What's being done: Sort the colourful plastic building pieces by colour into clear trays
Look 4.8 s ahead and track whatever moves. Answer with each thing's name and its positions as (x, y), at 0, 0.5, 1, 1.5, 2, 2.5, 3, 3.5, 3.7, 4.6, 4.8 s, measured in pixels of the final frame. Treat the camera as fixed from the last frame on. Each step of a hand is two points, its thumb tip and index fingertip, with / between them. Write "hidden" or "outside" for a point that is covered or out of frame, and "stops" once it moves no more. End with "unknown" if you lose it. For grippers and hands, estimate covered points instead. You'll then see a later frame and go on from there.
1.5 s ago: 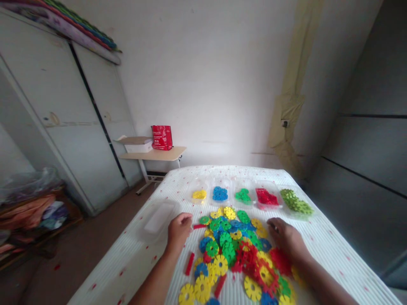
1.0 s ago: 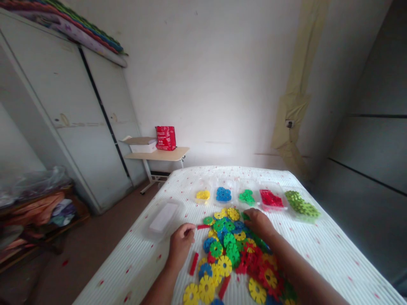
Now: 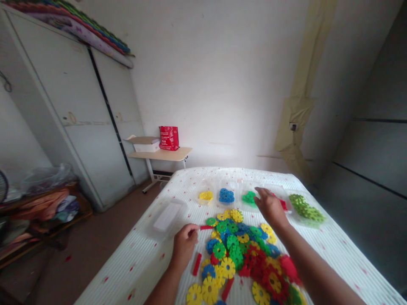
lime green lattice piece: hidden hidden hidden hidden hidden hidden hidden hidden hidden (257, 240) (304, 208)
left hand: (197, 230)/(199, 230) (201, 232)/(206, 231) (245, 228)/(246, 220) (237, 233)/(234, 236) (243, 237)/(240, 224) (231, 230)/(232, 234) (223, 232)/(228, 235) (225, 232)/(229, 234) (221, 226)/(227, 226) (238, 237)/(238, 230) (230, 233)/(230, 225)
right hand: (257, 196)/(254, 190) (290, 232)/(287, 233) (287, 233)/(283, 235) (285, 232)/(283, 237) (286, 232)/(283, 236) (284, 232)/(283, 237) (285, 232)/(283, 237) (285, 232)/(283, 237) (286, 232)/(283, 237) (273, 240)/(272, 238) (308, 214)/(306, 211)

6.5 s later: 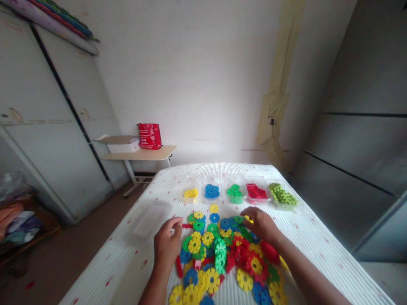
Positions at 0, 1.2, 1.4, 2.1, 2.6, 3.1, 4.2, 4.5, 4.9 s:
green flower disc: hidden (247, 231) (247, 231) (246, 232) (248, 214) hidden hidden hidden hidden
yellow flower disc: (198, 215) (198, 215) (198, 215) (198, 215) (198, 215) (198, 215) (204, 219) (209, 211) (213, 208)
left hand: (180, 224)/(183, 221) (183, 228)/(184, 228) (182, 228)/(183, 228) (182, 228)/(183, 228) (182, 228)/(183, 228) (182, 228)/(184, 228) (202, 219)/(203, 217) (207, 209)/(209, 209) (212, 211)/(215, 208)
right hand: (246, 221)/(241, 218) (249, 236)/(245, 231) (251, 231)/(250, 230) (252, 239)/(244, 231) (246, 210)/(245, 207) (252, 197)/(251, 195) (271, 222)/(270, 225) stops

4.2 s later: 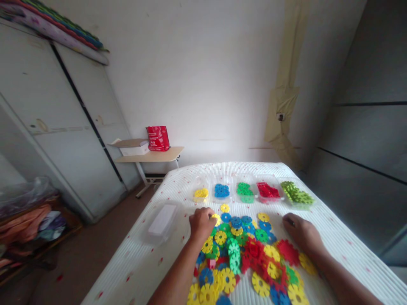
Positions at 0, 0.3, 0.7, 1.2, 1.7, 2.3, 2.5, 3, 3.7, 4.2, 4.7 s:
yellow flower disc: (225, 208) (225, 208) (226, 208) (227, 215) (226, 215) (226, 216) (217, 213) (202, 191) hidden hidden hidden
yellow flower disc: (216, 219) (220, 210) (224, 207) (226, 215) (226, 215) (226, 216) (216, 213) (202, 192) hidden hidden hidden
blue flower disc: (265, 225) (265, 225) (265, 225) (265, 225) (265, 225) (265, 225) (265, 225) (265, 225) (265, 225) (248, 219) (237, 219)
left hand: (213, 218)/(214, 217) (218, 209)/(220, 208) (223, 210)/(225, 207) (225, 215)/(228, 213) (228, 214)/(230, 213) (223, 218)/(225, 217) (213, 210)/(213, 211) (196, 196)/(197, 192) (190, 232)/(194, 230) stops
right hand: (285, 222)/(285, 225) (286, 222)/(285, 225) (286, 222)/(284, 225) (286, 222)/(284, 224) (286, 222)/(284, 225) (286, 222)/(284, 225) (286, 222)/(284, 225) (286, 222)/(284, 224) (267, 217)/(263, 217) (249, 221)/(249, 219) (241, 216)/(237, 211)

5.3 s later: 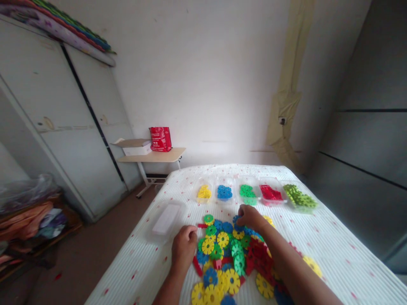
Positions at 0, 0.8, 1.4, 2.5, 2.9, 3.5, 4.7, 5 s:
blue flower disc: (237, 219) (224, 191) hidden hidden hidden hidden hidden hidden
blue flower disc: hidden (268, 229) (268, 226) (253, 220) (239, 224) (238, 222) (224, 192) hidden
left hand: (192, 232)/(197, 231) (192, 233)/(198, 231) (193, 232)/(197, 231) (193, 234)/(198, 231) (193, 234)/(199, 232) (193, 234)/(198, 232) (199, 222)/(201, 220) (210, 217)/(206, 219)
right hand: (240, 224)/(239, 219) (271, 210)/(271, 214) (271, 229)/(271, 225) (257, 221)/(253, 217) (242, 226)/(237, 221) (241, 226)/(235, 221) (278, 220)/(276, 222) (282, 223)/(279, 224)

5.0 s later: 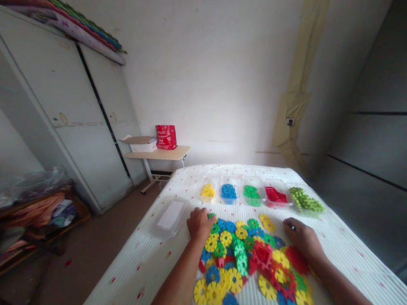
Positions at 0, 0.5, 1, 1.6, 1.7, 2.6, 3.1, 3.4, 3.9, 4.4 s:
green flower disc: (212, 217) (206, 222) (211, 228) (213, 233) (213, 233) (214, 238) (213, 230) (219, 233) (226, 237) (255, 192)
left hand: (213, 216)/(209, 217) (205, 221)/(205, 221) (212, 230)/(215, 224) (211, 235)/(214, 224) (210, 235)/(214, 225) (213, 241)/(213, 236) (211, 230)/(208, 230) (217, 231)/(213, 232) (222, 240)/(222, 236) (207, 228)/(208, 226)
right hand: (287, 226)/(283, 226) (287, 227)/(283, 226) (287, 227)/(283, 226) (286, 227)/(283, 227) (286, 227)/(283, 227) (286, 228)/(283, 227) (286, 225)/(282, 226) (256, 221)/(253, 224) (229, 237)/(229, 237) (254, 194)/(255, 195)

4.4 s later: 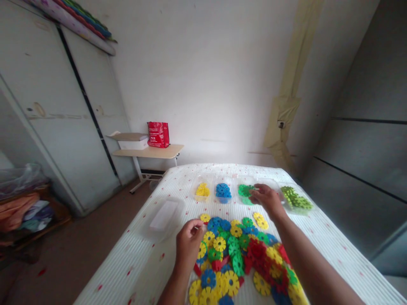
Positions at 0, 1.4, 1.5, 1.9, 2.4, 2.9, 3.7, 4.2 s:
red plastic stick: hidden (199, 222) (200, 224) (197, 225) (201, 231) (201, 232) (234, 244) (239, 247)
left hand: (202, 228)/(203, 226) (196, 221)/(200, 219) (196, 222)/(199, 221) (194, 221)/(197, 221) (194, 232)/(199, 219) (198, 236)/(204, 227) (229, 248)/(231, 238) (229, 253)/(235, 238)
right hand: (249, 193)/(250, 194) (286, 224)/(284, 224) (287, 224)/(284, 223) (287, 225)/(284, 223) (287, 225)/(283, 224) (287, 225)/(283, 224) (262, 260)/(249, 242) (260, 262)/(247, 239)

